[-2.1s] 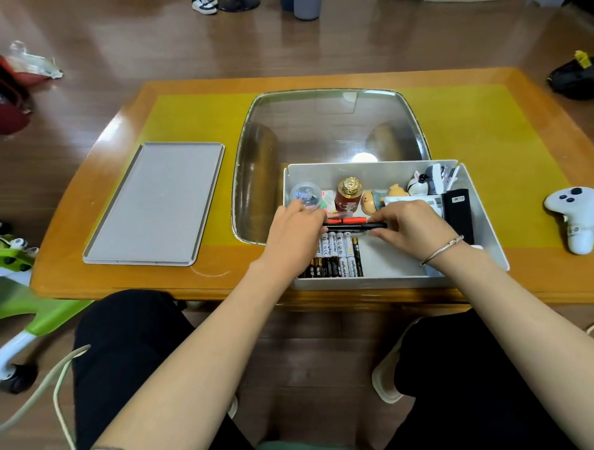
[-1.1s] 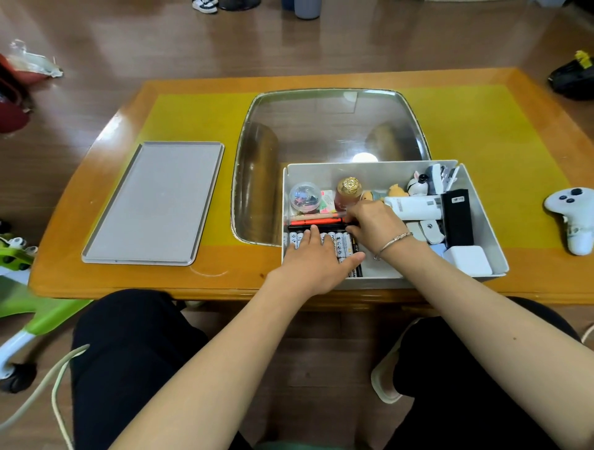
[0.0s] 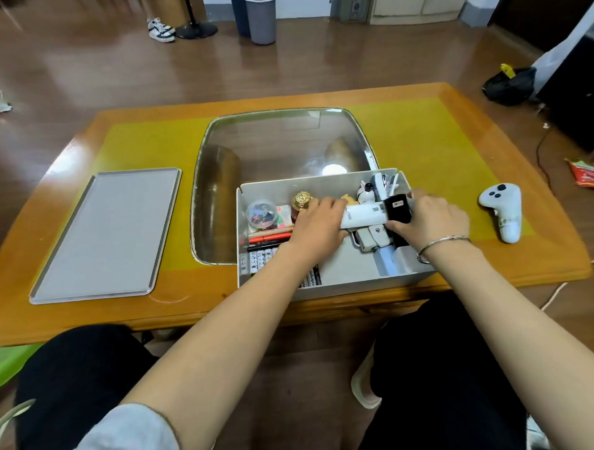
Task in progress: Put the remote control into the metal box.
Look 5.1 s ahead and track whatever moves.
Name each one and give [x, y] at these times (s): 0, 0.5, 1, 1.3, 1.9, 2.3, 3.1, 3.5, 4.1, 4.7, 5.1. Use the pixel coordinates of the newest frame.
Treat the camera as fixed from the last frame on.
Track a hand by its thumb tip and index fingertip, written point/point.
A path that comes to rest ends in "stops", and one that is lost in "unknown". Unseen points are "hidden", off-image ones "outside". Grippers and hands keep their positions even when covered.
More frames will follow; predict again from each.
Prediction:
white remote control: [361, 215] [362, 210] [275, 167] [270, 176] [311, 197] [329, 194] [312, 227] [331, 247] [343, 246] [344, 244] [345, 251]
slim black remote: [398, 213] [403, 194] [327, 218] [279, 258] [286, 259] stops
cream remote control: hidden hidden [374, 218] [374, 218] hidden hidden hidden [352, 216] [356, 215] [364, 213] [369, 213]
left hand: [346, 230]/[343, 199] [349, 222]/[354, 191] [256, 191]/[241, 159] [251, 200]/[237, 169] [297, 206]/[297, 177] [320, 209]/[318, 193] [308, 220]/[299, 229] [331, 237]/[317, 245] [360, 258]/[343, 271] [373, 268]/[356, 261] [370, 269]/[356, 259]
right hand: [386, 223]/[414, 202] [394, 207]/[408, 180] [319, 222]/[331, 205] [273, 248]/[292, 221] [332, 209]/[335, 191] [343, 211]/[336, 201] [338, 232]/[345, 207] [344, 222]/[344, 210] [353, 220]/[350, 209] [367, 222]/[360, 211] [377, 231]/[367, 223]

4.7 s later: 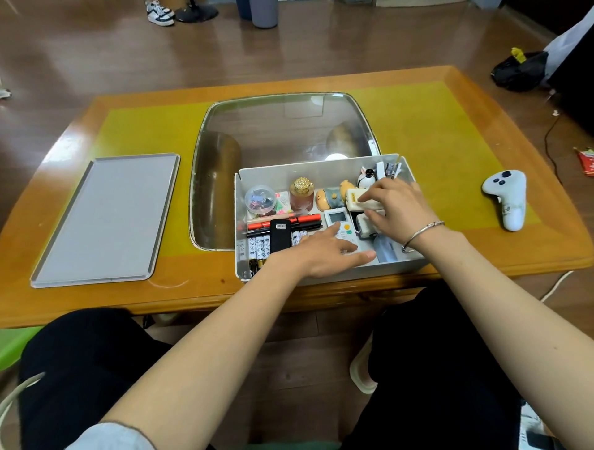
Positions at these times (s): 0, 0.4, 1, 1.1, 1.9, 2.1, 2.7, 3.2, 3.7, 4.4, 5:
slim black remote: [280, 237] [280, 237] [280, 237] [280, 237] [280, 237] [280, 237] [280, 237] [280, 237] [280, 237] [280, 237] [281, 251]
cream remote control: [364, 199] [369, 199] [369, 199] [369, 199] [349, 190] [351, 175] [314, 221] [325, 240] [323, 242] stops
left hand: [372, 254]/[356, 248] [368, 255]/[355, 245] [291, 230]/[277, 203] [297, 234]/[281, 206] [290, 242]/[277, 214] [292, 233]/[277, 212] [311, 213]/[306, 218] [323, 236]/[314, 246] [329, 238]/[313, 226] [325, 237]/[308, 213] [320, 239]/[310, 215]
right hand: [367, 208]/[360, 197] [377, 218]/[367, 209] [373, 221]/[363, 214] [373, 215]/[370, 201] [358, 191]/[349, 179] [358, 175]/[346, 161] [340, 195]/[340, 179] [351, 230]/[351, 226] [344, 247]/[350, 238] [349, 249]/[352, 249] [352, 248]/[354, 249]

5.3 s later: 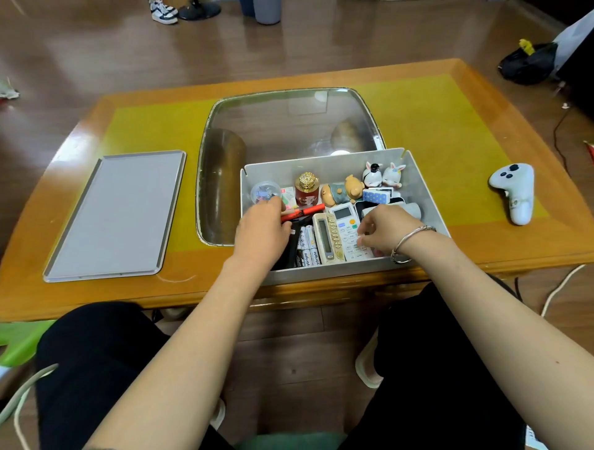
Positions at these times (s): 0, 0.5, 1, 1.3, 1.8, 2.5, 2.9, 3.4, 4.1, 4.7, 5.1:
slim black remote: [290, 249] [292, 240] [242, 194] [240, 202] [233, 197] [253, 200] [301, 209] [301, 212] stops
black pen: [275, 226] [293, 217] [271, 208] [265, 207] [257, 209] stops
red pen: [301, 213] [301, 213] [301, 213] [301, 213] [265, 219] [260, 221] stops
small blue patterned packet: [377, 196] [377, 196] [377, 196] [377, 196] [377, 196] [377, 196] [377, 196] [374, 195] [381, 230] [383, 246] [381, 248]
left hand: [287, 216]/[279, 206] [302, 240]/[276, 221] [259, 187]/[239, 181] [250, 193]/[236, 189] [242, 188]/[228, 184] [263, 188]/[251, 183] [314, 203]/[299, 200] [315, 206]/[298, 199] [313, 205]/[296, 197] [314, 206]/[298, 198] [313, 207]/[299, 201]
right hand: [357, 239]/[359, 236] [304, 219]/[297, 212] [299, 207]/[294, 202] [296, 207]/[296, 200] [281, 215]/[287, 213] [343, 196]/[338, 196] [385, 214]/[385, 196] [374, 194]/[387, 181] [389, 221]/[382, 215] [384, 236]/[376, 237] [375, 229]/[368, 232]

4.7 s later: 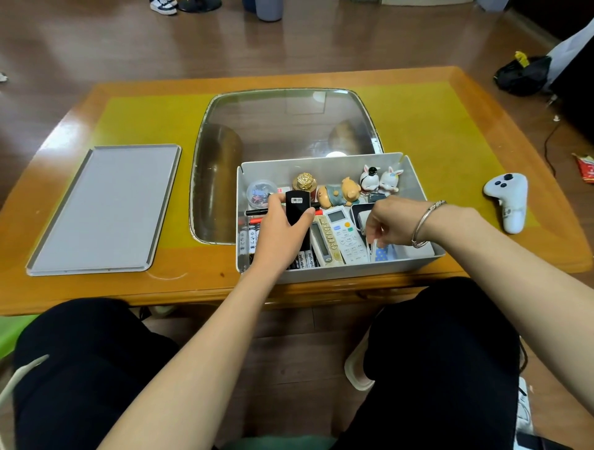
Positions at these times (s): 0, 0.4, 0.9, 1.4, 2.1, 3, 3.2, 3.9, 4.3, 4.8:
white remote control: [347, 235] [347, 235] [343, 217] stops
slim black remote: [298, 214] [297, 216] [349, 247] [337, 254] [312, 234] [306, 213] [307, 204] [385, 213] [384, 224] [383, 227]
gray gadget with cylindrical end: [365, 220] [365, 220] [365, 220] [365, 220] [365, 220] [375, 209] [374, 205] stops
left hand: [311, 207]/[296, 199] [310, 208]/[296, 202] [340, 253]/[369, 240] [325, 253]/[361, 251] [319, 244]/[312, 226] [315, 216]/[307, 205] [320, 205]/[318, 199] [354, 216]/[357, 203] [368, 243]/[382, 241] [363, 237]/[361, 218]
right hand: [380, 241]/[372, 241] [371, 233]/[364, 236] [385, 236]/[378, 234] [379, 236]/[370, 236] [366, 246]/[360, 236] [381, 218]/[374, 200] [382, 211]/[373, 181] [398, 217]/[393, 205] [402, 223]/[388, 212] [404, 212]/[394, 213]

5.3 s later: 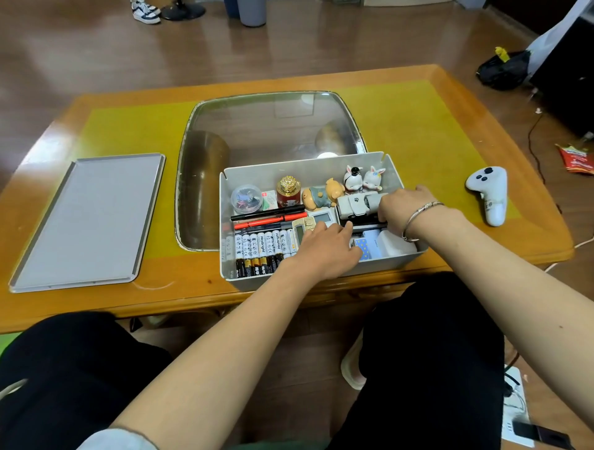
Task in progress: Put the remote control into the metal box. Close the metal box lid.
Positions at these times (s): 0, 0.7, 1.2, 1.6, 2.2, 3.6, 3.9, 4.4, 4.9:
gray box lid: [93, 221] [93, 221] [93, 221] [93, 221] [93, 221] [119, 201] [151, 156] [245, 81] [308, 111]
gray gadget with cylindrical end: [361, 204] [356, 204] [356, 209] [361, 219] stops
left hand: [352, 243]/[347, 220] [355, 246]/[346, 218] [355, 247]/[348, 221] [352, 240]/[348, 219] [227, 207]/[220, 192] [135, 226]/[145, 199] [110, 177]/[122, 149] [165, 68]/[166, 51] [202, 68]/[163, 16]
right hand: [395, 212]/[385, 220] [382, 205]/[369, 193] [378, 206]/[361, 196] [381, 207]/[362, 198] [329, 223]/[344, 193] [304, 239]/[310, 215] [315, 220]/[320, 192] [343, 124]/[371, 93] [407, 90]/[399, 100]

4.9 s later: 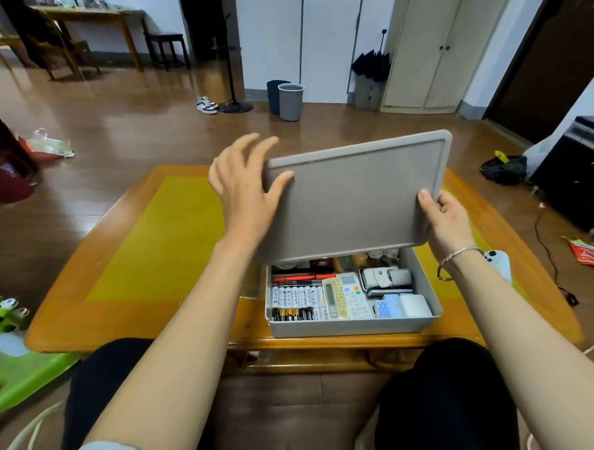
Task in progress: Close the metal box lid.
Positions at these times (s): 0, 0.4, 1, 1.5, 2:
gray box lid: [351, 199] [346, 209] [346, 269] [343, 273] [344, 273]
left hand: [288, 171]/[271, 142] [267, 216]/[255, 214] [276, 265]/[260, 263] [277, 273]/[262, 270] [281, 272]/[266, 254]
right hand: [419, 191]/[414, 197] [423, 206]/[418, 213] [413, 259]/[417, 263] [414, 263]/[417, 264] [415, 267]/[421, 258]

